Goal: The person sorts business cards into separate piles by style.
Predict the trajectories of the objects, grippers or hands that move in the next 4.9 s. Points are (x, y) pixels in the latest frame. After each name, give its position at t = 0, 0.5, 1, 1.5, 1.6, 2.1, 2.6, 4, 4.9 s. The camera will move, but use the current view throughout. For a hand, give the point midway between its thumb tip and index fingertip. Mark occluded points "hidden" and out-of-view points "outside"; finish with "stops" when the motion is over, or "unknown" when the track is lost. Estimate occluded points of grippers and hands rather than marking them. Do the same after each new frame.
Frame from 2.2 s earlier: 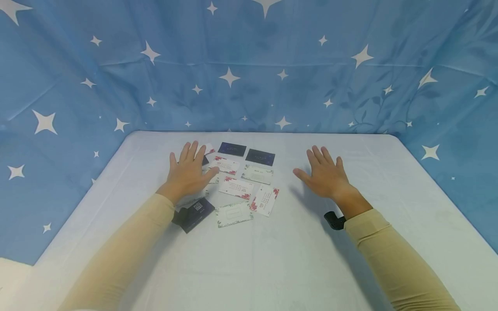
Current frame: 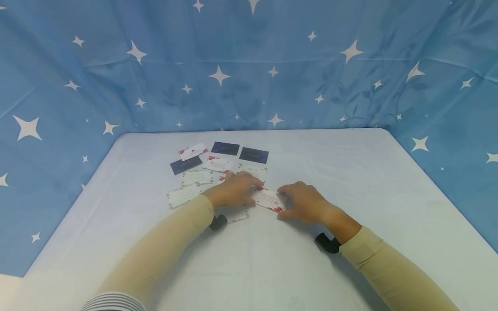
white card with red flowers: (268, 200) (270, 199) (277, 191) (287, 164) (289, 160) stops
left hand: (264, 195) (265, 195) (271, 188) (282, 162) (282, 158) (284, 157) (279, 153) (227, 182) (225, 184)
right hand: (282, 204) (284, 201) (291, 191) (303, 161) (304, 158) (304, 156) (301, 155) (244, 188) (247, 189)

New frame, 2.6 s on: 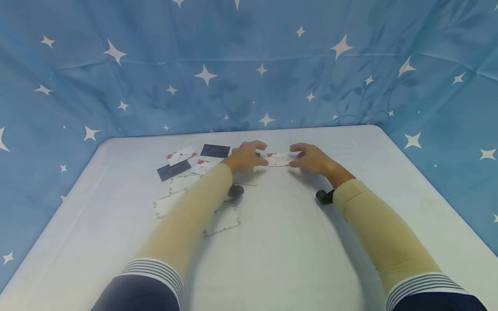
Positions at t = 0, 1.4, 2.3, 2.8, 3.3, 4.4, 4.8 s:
white card with red flowers: hidden (220, 191) (222, 192) (223, 190) (239, 183) (280, 158) (282, 159)
left hand: (271, 154) (217, 187) (215, 188) (218, 187) (231, 182) (275, 157) (275, 158)
right hand: (293, 155) (235, 192) (238, 193) (240, 191) (256, 180) (297, 155) (298, 157)

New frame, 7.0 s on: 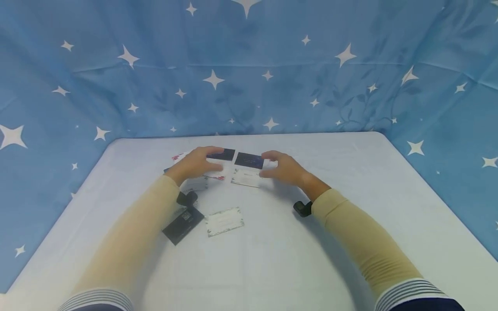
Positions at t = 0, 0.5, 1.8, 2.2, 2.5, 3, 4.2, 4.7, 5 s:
white card with red flowers: (216, 175) (216, 175) (213, 166) (237, 161) (263, 159) (284, 160) (284, 163) (280, 163) (280, 163)
left hand: (227, 158) (207, 164) (209, 164) (232, 160) (255, 159) (277, 161) (278, 162) (267, 157) (239, 161)
right hand: (264, 163) (235, 170) (229, 167) (253, 159) (278, 157) (298, 159) (298, 161) (293, 155) (273, 159)

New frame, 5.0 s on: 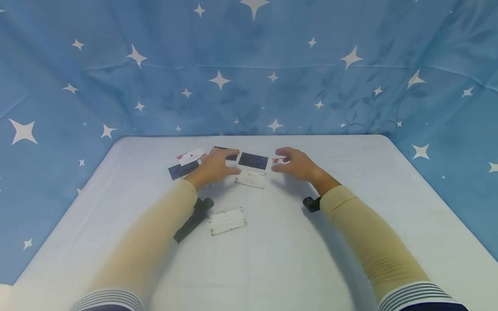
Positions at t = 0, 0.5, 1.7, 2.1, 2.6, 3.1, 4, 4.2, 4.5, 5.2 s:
white card with red flowers and red dot: (191, 156) (191, 156) (190, 157) (190, 157) (207, 163) (225, 164) (272, 160) (281, 161) (288, 163) (288, 163)
left hand: (243, 161) (203, 159) (182, 158) (184, 159) (201, 162) (219, 162) (263, 160) (272, 162) (281, 164) (281, 164)
right hand: (278, 159) (241, 164) (222, 166) (222, 168) (227, 163) (240, 161) (288, 158) (296, 158) (304, 161) (303, 162)

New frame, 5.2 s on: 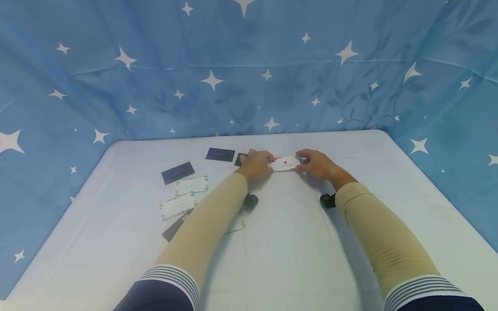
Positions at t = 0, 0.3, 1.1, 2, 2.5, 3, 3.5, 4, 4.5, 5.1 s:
white card with green leaf border: (244, 181) (244, 181) (244, 181) (244, 181) (244, 181) (244, 179) (245, 181) (247, 184) (268, 179) (306, 165)
left hand: (277, 164) (277, 164) (276, 164) (239, 162) (240, 177) (241, 176) (241, 180) (243, 183) (264, 177) (300, 164)
right hand: (300, 161) (299, 162) (299, 162) (280, 167) (262, 177) (259, 181) (260, 182) (263, 183) (285, 175) (320, 163)

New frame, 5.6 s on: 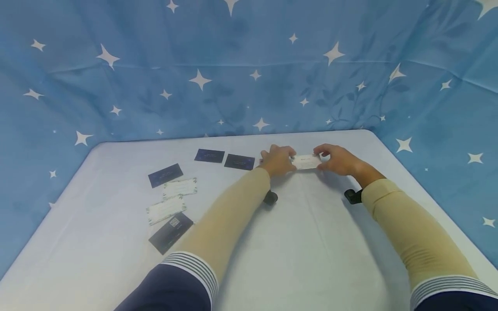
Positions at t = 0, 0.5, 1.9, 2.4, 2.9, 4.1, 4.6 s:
white card with green leaf border: (215, 227) (215, 227) (215, 227) (215, 227) (215, 227) (232, 211) (255, 193)
left hand: (299, 161) (297, 161) (263, 167) (234, 190) (217, 216) (220, 215) (243, 195)
right hand: (318, 159) (318, 160) (283, 165) (250, 193) (233, 216) (250, 206) (274, 188)

